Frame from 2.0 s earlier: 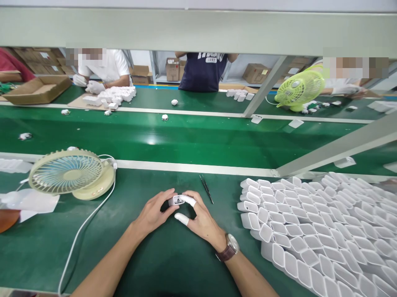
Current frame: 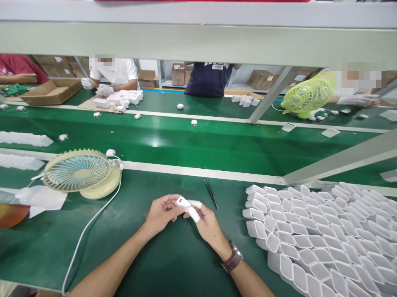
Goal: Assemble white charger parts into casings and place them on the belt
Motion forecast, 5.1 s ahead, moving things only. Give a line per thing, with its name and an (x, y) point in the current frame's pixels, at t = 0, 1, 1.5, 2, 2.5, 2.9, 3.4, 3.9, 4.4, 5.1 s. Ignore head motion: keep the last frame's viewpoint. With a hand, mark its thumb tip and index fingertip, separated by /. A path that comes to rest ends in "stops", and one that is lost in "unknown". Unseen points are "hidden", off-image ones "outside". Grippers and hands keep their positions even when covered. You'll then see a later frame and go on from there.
white charger casing: (183, 203) (184, 177) (178, 154) (219, 161) stops
white charger casing: (253, 214) (253, 214) (253, 214) (257, 229) (222, 200) (174, 185) stops
left hand: (184, 206)/(183, 197) (177, 173)/(174, 168) (177, 152)/(171, 146) (268, 246)/(264, 239) (227, 210)/(221, 207) (179, 189)/(176, 184) (180, 190)/(177, 173) (179, 188)/(178, 175) (179, 190)/(179, 177) (180, 190)/(176, 177)
right hand: (188, 208)/(183, 202) (177, 229)/(180, 233) (174, 230)/(181, 228) unknown

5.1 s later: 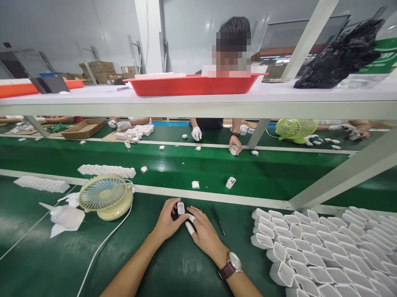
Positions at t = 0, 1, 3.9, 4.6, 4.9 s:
white charger casing: (181, 209) (184, 214) (184, 212) (182, 216) (186, 221)
white charger insert: (144, 169) (144, 169) (204, 226) (204, 212) (197, 206)
left hand: (186, 212)/(182, 199) (188, 222)/(186, 205) (171, 233)/(163, 241) (183, 219)/(183, 208) (184, 223)/(185, 207)
right hand: (191, 222)/(185, 214) (174, 183)/(169, 175) (203, 237)/(197, 219) (203, 222)/(199, 206) (203, 229)/(200, 211)

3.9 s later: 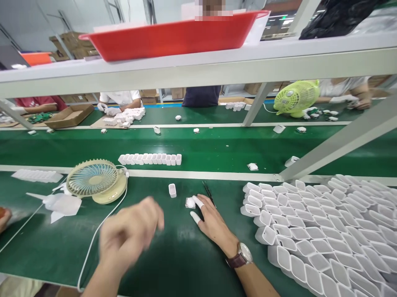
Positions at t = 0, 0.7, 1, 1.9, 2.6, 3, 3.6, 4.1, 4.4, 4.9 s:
white charger casing: (172, 191) (175, 195) (179, 198) (179, 200) (181, 203) stops
white charger insert: (190, 202) (188, 190) (182, 189) (171, 191) (175, 194) hidden hidden hidden hidden hidden
left hand: (159, 210)/(153, 218) (177, 197)/(176, 187) (178, 201)/(178, 186) (179, 204)/(181, 189) (182, 209)/(181, 200) (181, 208)/(184, 205) (181, 208)/(184, 207) (183, 212)/(184, 198) (183, 207)/(181, 193) (183, 205)/(181, 198)
right hand: (196, 211)/(190, 196) (195, 198)/(191, 185) (195, 205)/(191, 189) (190, 210)/(186, 193) (189, 210)/(183, 194) (189, 210)/(181, 200) (189, 210)/(182, 202) (190, 205)/(187, 197) (187, 209)/(185, 193) (187, 208)/(184, 199)

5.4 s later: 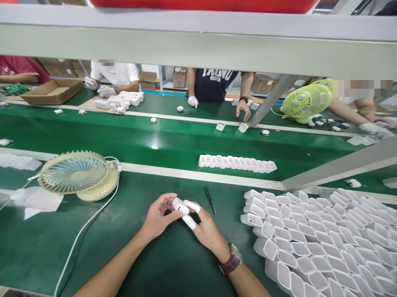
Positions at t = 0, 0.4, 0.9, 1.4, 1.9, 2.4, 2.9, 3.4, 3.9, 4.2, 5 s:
white charger casing: (181, 206) (176, 203) (172, 202) (174, 203) (176, 205) (177, 205) (176, 205) (179, 207) (178, 206) (178, 205) (180, 208)
black tweezers: (209, 198) (205, 190) (201, 206) (197, 203) (193, 212) (195, 220) (194, 224) (195, 216) (195, 203) (194, 197) (194, 197)
right hand: (185, 216)/(183, 201) (210, 203)/(203, 198) (202, 201)/(198, 190) (195, 205)/(192, 199) (191, 215)/(186, 204) (189, 217)/(184, 210) (189, 220)/(182, 212) (201, 211)/(189, 200) (201, 211)/(190, 194) (189, 216)/(186, 198) (186, 216)/(186, 198)

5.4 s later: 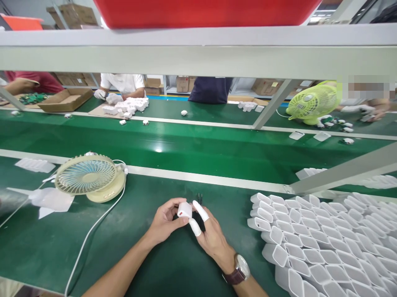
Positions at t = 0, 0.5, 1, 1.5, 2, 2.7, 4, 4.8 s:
white charger casing: (185, 210) (185, 211) (187, 210) (184, 219) (181, 217) (181, 218) (198, 173) (198, 173)
white charger casing: hidden hidden hidden hidden hidden hidden (249, 219) (223, 192)
left hand: (189, 219)/(186, 201) (186, 214)/(189, 203) (186, 213)/(190, 204) (186, 221)/(186, 200) (186, 215)/(186, 205) (182, 210)/(183, 205) unknown
right hand: (193, 219)/(194, 200) (195, 218)/(190, 206) (193, 219)/(185, 209) (193, 213)/(189, 204) (191, 217)/(184, 210) (189, 220)/(185, 204) unknown

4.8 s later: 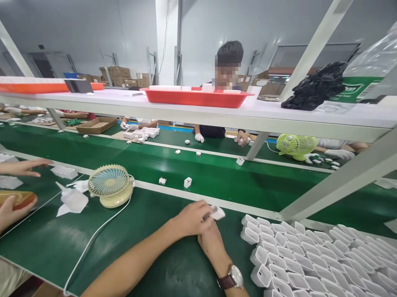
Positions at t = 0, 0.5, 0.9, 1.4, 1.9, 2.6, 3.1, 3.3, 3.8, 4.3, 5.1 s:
white charger casing: (217, 213) (172, 207) (174, 208) (176, 209) (173, 208) (175, 217) (176, 219) stops
white charger insert: (163, 181) (163, 181) (163, 181) (168, 179) (172, 208) (178, 199) (172, 197) (172, 197) (172, 196) stops
left hand: (211, 219)/(213, 219) (166, 205)/(172, 200) (168, 198)/(170, 194) (171, 211)/(174, 194) (172, 210)/(174, 195) (174, 216)/(176, 199) stops

